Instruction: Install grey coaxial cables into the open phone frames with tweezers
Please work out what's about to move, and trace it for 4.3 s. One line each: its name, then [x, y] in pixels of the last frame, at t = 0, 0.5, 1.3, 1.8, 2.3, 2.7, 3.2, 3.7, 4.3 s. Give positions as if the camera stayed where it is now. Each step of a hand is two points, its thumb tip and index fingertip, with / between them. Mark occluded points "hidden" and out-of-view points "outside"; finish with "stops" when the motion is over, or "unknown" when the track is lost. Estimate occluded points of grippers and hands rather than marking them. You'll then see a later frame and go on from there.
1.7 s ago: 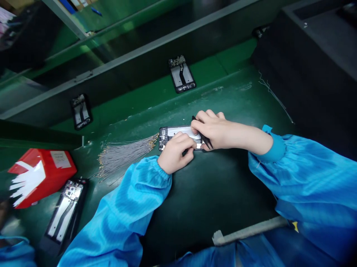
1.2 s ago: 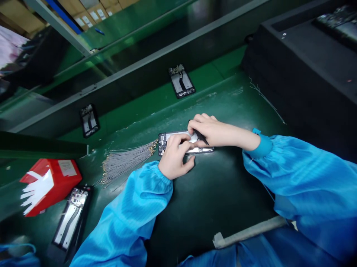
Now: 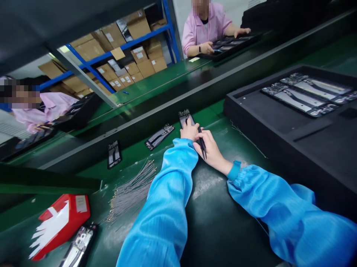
open phone frame: [187, 122] [183, 162] [180, 173] [193, 171] [184, 171] stops
black tweezers: [202, 144] [192, 158] [187, 187] [200, 180] [187, 166] [190, 165] [189, 166] [189, 166] [189, 176]
left hand: [202, 128]/[200, 127] [185, 180]/[186, 179] [149, 171]/[150, 170] [166, 176]/[169, 177] [176, 178]/[177, 180] stops
right hand: [194, 144]/[195, 140] [189, 158]/[186, 156] [184, 187]/[180, 184] [195, 180]/[191, 179] [180, 171]/[180, 173] [181, 169]/[182, 173] [180, 170]/[181, 173] [181, 170]/[181, 173] [180, 178]/[182, 181]

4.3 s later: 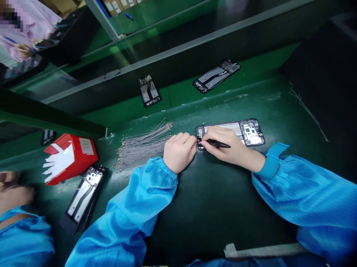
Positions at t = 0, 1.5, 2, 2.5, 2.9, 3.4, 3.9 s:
open phone frame: [230, 135] [208, 135] [209, 135] [209, 135] [208, 135] [209, 135] [206, 142]
black tweezers: [216, 143] [270, 143] [266, 143] [267, 144] [267, 144] [260, 159] [238, 143]
left hand: [197, 142]/[193, 144] [222, 150]/[218, 152] stops
right hand: [204, 143]/[206, 146] [246, 149]/[248, 149] [245, 148]/[243, 149] [244, 149]/[244, 150] [245, 149]/[244, 151] [244, 156]/[238, 157] [231, 154]/[225, 141]

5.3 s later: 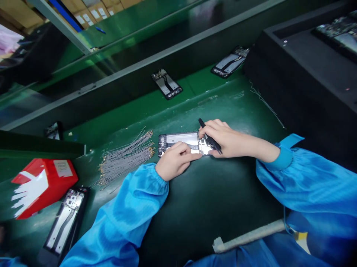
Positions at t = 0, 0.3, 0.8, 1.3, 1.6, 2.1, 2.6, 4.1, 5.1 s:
open phone frame: [186, 145] [178, 143] [179, 146] [175, 147] [172, 148] [172, 151] [175, 151] [173, 157] [152, 90]
open phone frame: [167, 84] [167, 84] [167, 84] [167, 84] [167, 84] [167, 84] [167, 84] [167, 84] [199, 64]
black tweezers: [210, 136] [209, 137] [207, 136] [205, 135] [202, 135] [201, 138] [201, 140] [202, 141] [212, 79]
bundle of grey coaxial cables: [126, 158] [126, 158] [126, 158] [126, 158] [126, 158] [126, 158] [126, 158] [126, 158] [133, 161]
left hand: [190, 157]/[201, 156] [194, 156]/[203, 155] [193, 157]/[202, 156] [191, 156]/[198, 157] [191, 157]/[199, 159] [191, 157]/[199, 160] [191, 154]/[197, 156] [153, 134]/[154, 125] [140, 160]/[139, 158]
right hand: [212, 149]/[202, 140] [208, 150]/[202, 140] [209, 150]/[201, 140] [202, 151]/[198, 139] [201, 152]/[196, 138] [198, 154]/[195, 143] [196, 155]/[196, 144] [198, 157]/[197, 143] [209, 79]/[213, 72]

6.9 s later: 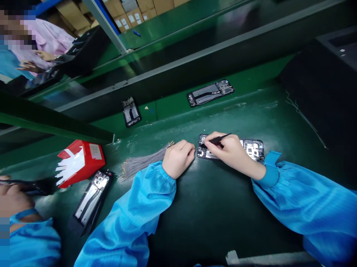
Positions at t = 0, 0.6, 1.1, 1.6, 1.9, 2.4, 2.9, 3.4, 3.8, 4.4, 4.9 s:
open phone frame: [230, 148] [230, 148] [231, 150] [235, 156] [213, 152] [213, 150] stops
black tweezers: [216, 139] [216, 140] [210, 149] [267, 132] [258, 144] [262, 155] [260, 157] [261, 158] [256, 169] [237, 151] [234, 150]
left hand: [193, 150]/[193, 151] [194, 150]/[194, 151] [194, 150]/[193, 151] [196, 159]/[198, 158] [207, 168]/[203, 169] [219, 162]/[216, 163] [218, 163]/[215, 163] [219, 163]/[215, 163] [219, 163]/[215, 163] [218, 156]/[218, 156] [216, 159]/[223, 156]
right hand: [207, 143]/[206, 148] [207, 144]/[207, 151] [203, 149]/[201, 152] [254, 133]/[261, 143] [244, 148]/[241, 152] [244, 158]/[240, 159] [243, 160]/[238, 161] [242, 163]/[238, 162] [241, 169]/[235, 169] [231, 160]/[223, 150] [231, 158]/[223, 149]

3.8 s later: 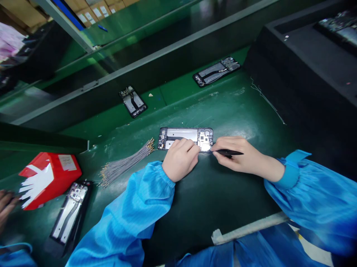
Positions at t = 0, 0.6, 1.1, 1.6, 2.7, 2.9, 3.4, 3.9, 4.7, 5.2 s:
open phone frame: [185, 139] [185, 138] [184, 136] [184, 136] [179, 137] [179, 137] [177, 140] [175, 140] stops
black tweezers: [228, 152] [214, 138] [211, 138] [209, 135] [206, 134] [206, 134] [206, 134] [202, 133] [200, 139] [198, 137]
left hand: [198, 152]/[196, 154] [197, 146]/[197, 146] [195, 149]/[202, 145] [195, 156]/[205, 152] [190, 151]/[199, 151] [190, 152]/[199, 151] [188, 151]/[198, 150] [187, 152]/[196, 154] [188, 150]/[193, 152] [187, 154]/[192, 158]
right hand: [216, 154]/[212, 156] [209, 148]/[201, 139] [210, 146]/[201, 139] [209, 145]/[200, 137] [206, 147]/[199, 135] [205, 147]/[199, 135] [203, 147]/[198, 136] [197, 149]/[197, 134] [195, 150]/[195, 139] [198, 150]/[195, 139]

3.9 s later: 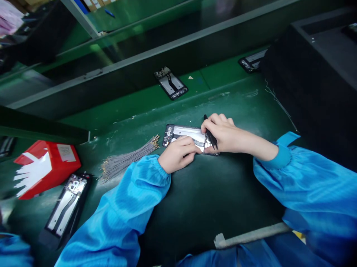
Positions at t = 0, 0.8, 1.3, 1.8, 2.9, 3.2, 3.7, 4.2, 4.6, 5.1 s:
open phone frame: [190, 139] [189, 142] [187, 141] [187, 144] [160, 84] stops
open phone frame: [171, 83] [171, 83] [171, 83] [171, 83] [205, 90] [217, 136] stops
black tweezers: [210, 133] [207, 139] [205, 137] [212, 143] [213, 108] [206, 151] [204, 132] stops
left hand: [194, 152]/[202, 154] [194, 149]/[199, 152] [193, 153]/[198, 158] [190, 148]/[195, 149] [170, 134]/[171, 135] [179, 141]/[184, 137] [184, 141]/[185, 143] stops
right hand: [203, 149]/[204, 134] [201, 150]/[202, 138] [204, 151]/[202, 139] [206, 155]/[206, 140] [205, 112]/[211, 105] [202, 152]/[198, 151] [193, 135]/[190, 139] stops

